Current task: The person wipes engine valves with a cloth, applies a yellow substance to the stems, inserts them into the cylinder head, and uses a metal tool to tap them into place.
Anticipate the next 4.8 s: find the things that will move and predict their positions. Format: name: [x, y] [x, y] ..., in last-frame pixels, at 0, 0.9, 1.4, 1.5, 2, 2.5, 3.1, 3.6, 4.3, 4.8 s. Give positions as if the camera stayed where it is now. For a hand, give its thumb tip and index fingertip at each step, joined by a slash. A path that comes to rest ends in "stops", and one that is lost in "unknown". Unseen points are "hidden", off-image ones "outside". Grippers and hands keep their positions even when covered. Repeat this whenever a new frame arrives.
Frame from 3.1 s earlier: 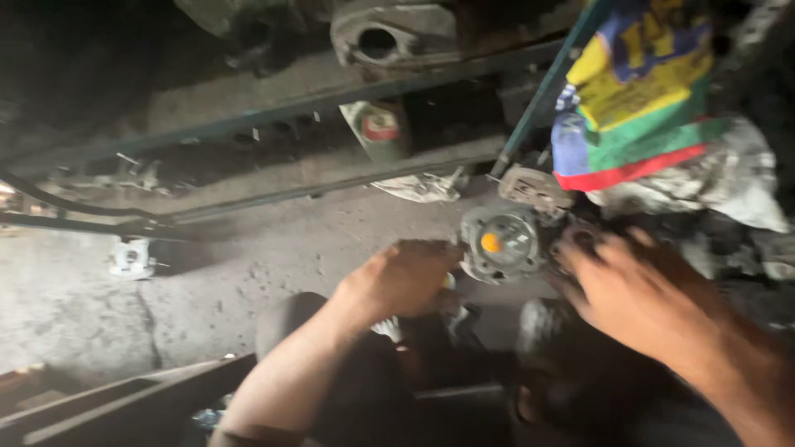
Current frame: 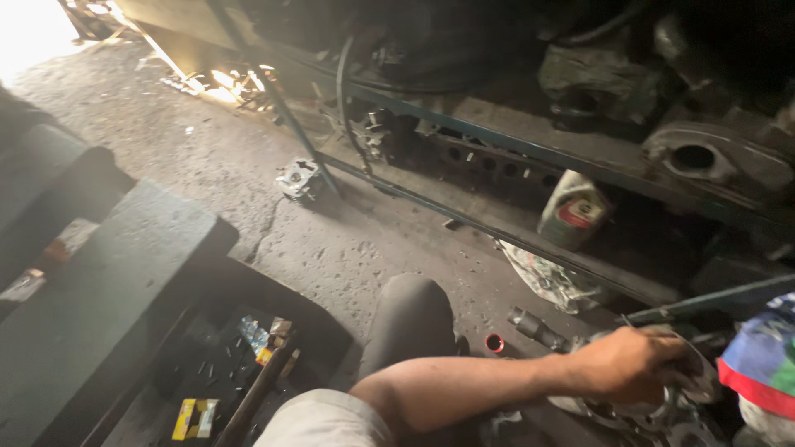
valve lapping stick with orange suction cup: hidden [637, 379] [655, 366] [654, 369] [671, 381] [683, 390] [651, 369] [624, 346] [629, 353] [635, 360]
left hand: [687, 387]/[687, 371] [597, 398]/[622, 363] [608, 382]/[638, 288] [631, 369]/[634, 259] [657, 377]/[666, 264] [597, 392]/[623, 360] [615, 268]/[597, 250] [544, 327]/[539, 306] [542, 335]/[557, 299] [583, 320]/[595, 282]
right hand: [620, 432]/[641, 419] [626, 422]/[653, 395] [646, 400]/[698, 361] [641, 399]/[693, 360] [666, 377]/[682, 356] [722, 356]/[731, 353] [698, 360]/[703, 353] [649, 346]/[641, 337] [639, 340]/[637, 336] [734, 326]/[697, 348]

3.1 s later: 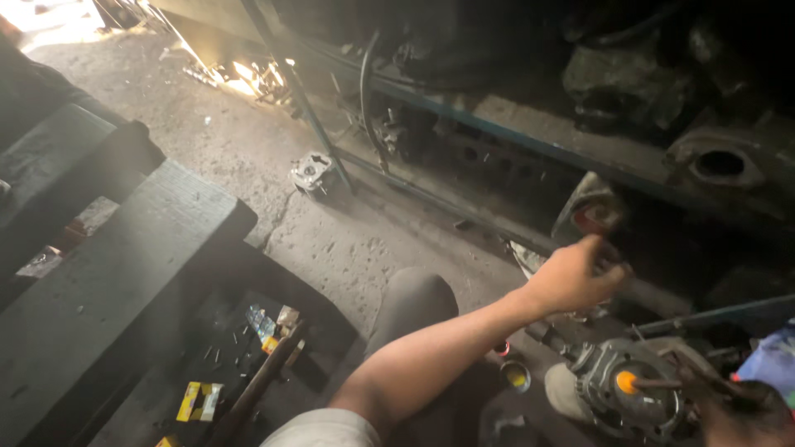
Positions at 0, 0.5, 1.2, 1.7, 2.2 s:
valve lapping stick with orange suction cup: [656, 384] [630, 357] [634, 364] [641, 372] [646, 364]
left hand: [626, 278]/[608, 259] [550, 335]/[545, 313] [548, 342]/[563, 307] [590, 329]/[603, 291] [682, 336]/[671, 298]
right hand: [705, 377]/[709, 371] [657, 358]/[649, 349] [646, 352]/[645, 348] [745, 343]/[705, 364] [750, 343]/[705, 331]

